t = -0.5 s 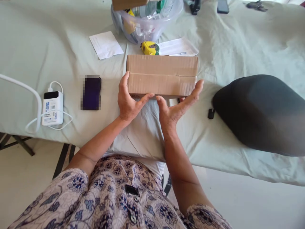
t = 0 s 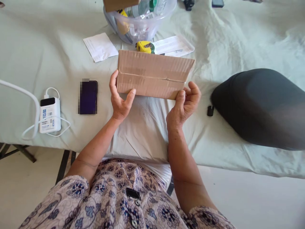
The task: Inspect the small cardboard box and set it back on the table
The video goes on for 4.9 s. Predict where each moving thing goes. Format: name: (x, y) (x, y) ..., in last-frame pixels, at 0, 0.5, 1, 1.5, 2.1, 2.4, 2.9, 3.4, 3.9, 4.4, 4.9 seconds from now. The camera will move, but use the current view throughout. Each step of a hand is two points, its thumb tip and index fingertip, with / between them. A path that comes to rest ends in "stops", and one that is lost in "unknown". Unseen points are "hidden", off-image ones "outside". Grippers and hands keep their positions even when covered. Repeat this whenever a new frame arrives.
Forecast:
small taped cardboard box with scribble: (154, 75) (151, 80) (152, 77) (158, 73) (149, 71) (150, 66) (156, 71) (151, 68) (154, 66) (158, 65) (159, 68)
left hand: (137, 87)/(118, 71) (127, 91)/(115, 78) (127, 88)/(116, 76) (140, 94)/(124, 79) (134, 88)/(118, 71) (133, 90)/(133, 78) (137, 94)/(138, 83) (127, 87)/(126, 76) (128, 88)/(126, 78) (130, 90)/(128, 84) (144, 96)/(134, 93)
right hand: (184, 93)/(192, 77) (183, 89)/(176, 97) (176, 91)/(178, 86) (155, 97)/(185, 79) (157, 97)/(165, 87) (141, 109)/(138, 96) (159, 98)/(159, 85) (168, 92)/(167, 85) (155, 95)/(175, 78) (143, 100)/(167, 82) (145, 99)/(158, 88)

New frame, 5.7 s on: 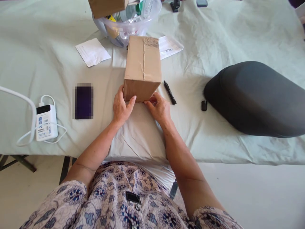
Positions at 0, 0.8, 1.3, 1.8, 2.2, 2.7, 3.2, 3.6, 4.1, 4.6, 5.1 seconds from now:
small taped cardboard box with scribble: (142, 68) (139, 70) (137, 67) (147, 83) (146, 86) (145, 86) (139, 83) (133, 78) (139, 81) (138, 79) (136, 80)
left hand: (135, 97)/(123, 85) (131, 92)/(115, 79) (112, 87)/(115, 77) (117, 97)/(119, 80) (117, 94)/(116, 77) (140, 99)/(120, 84) (127, 92)/(113, 77) (110, 85)/(108, 76) (110, 90)/(110, 86) (111, 95)/(103, 84) (106, 87)/(101, 79)
right hand: (146, 102)/(146, 95) (135, 104)/(142, 97) (166, 89)/(175, 81) (184, 92)/(179, 76) (176, 92)/(180, 80) (143, 98)/(162, 87) (165, 93)/(167, 81) (151, 94)/(155, 86) (159, 98)/(169, 80) (169, 92)/(173, 77) (155, 95)/(174, 73)

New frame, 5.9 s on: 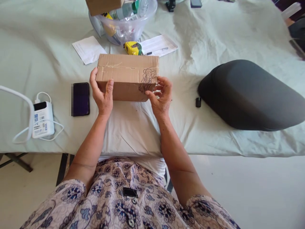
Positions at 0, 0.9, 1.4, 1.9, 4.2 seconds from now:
black smartphone with purple screen: (81, 99) (81, 99) (81, 99) (91, 96) (80, 107)
right hand: (144, 91)/(154, 78) (148, 90)/(154, 75) (162, 88)/(164, 78) (162, 90)/(163, 82) (130, 123)/(125, 116)

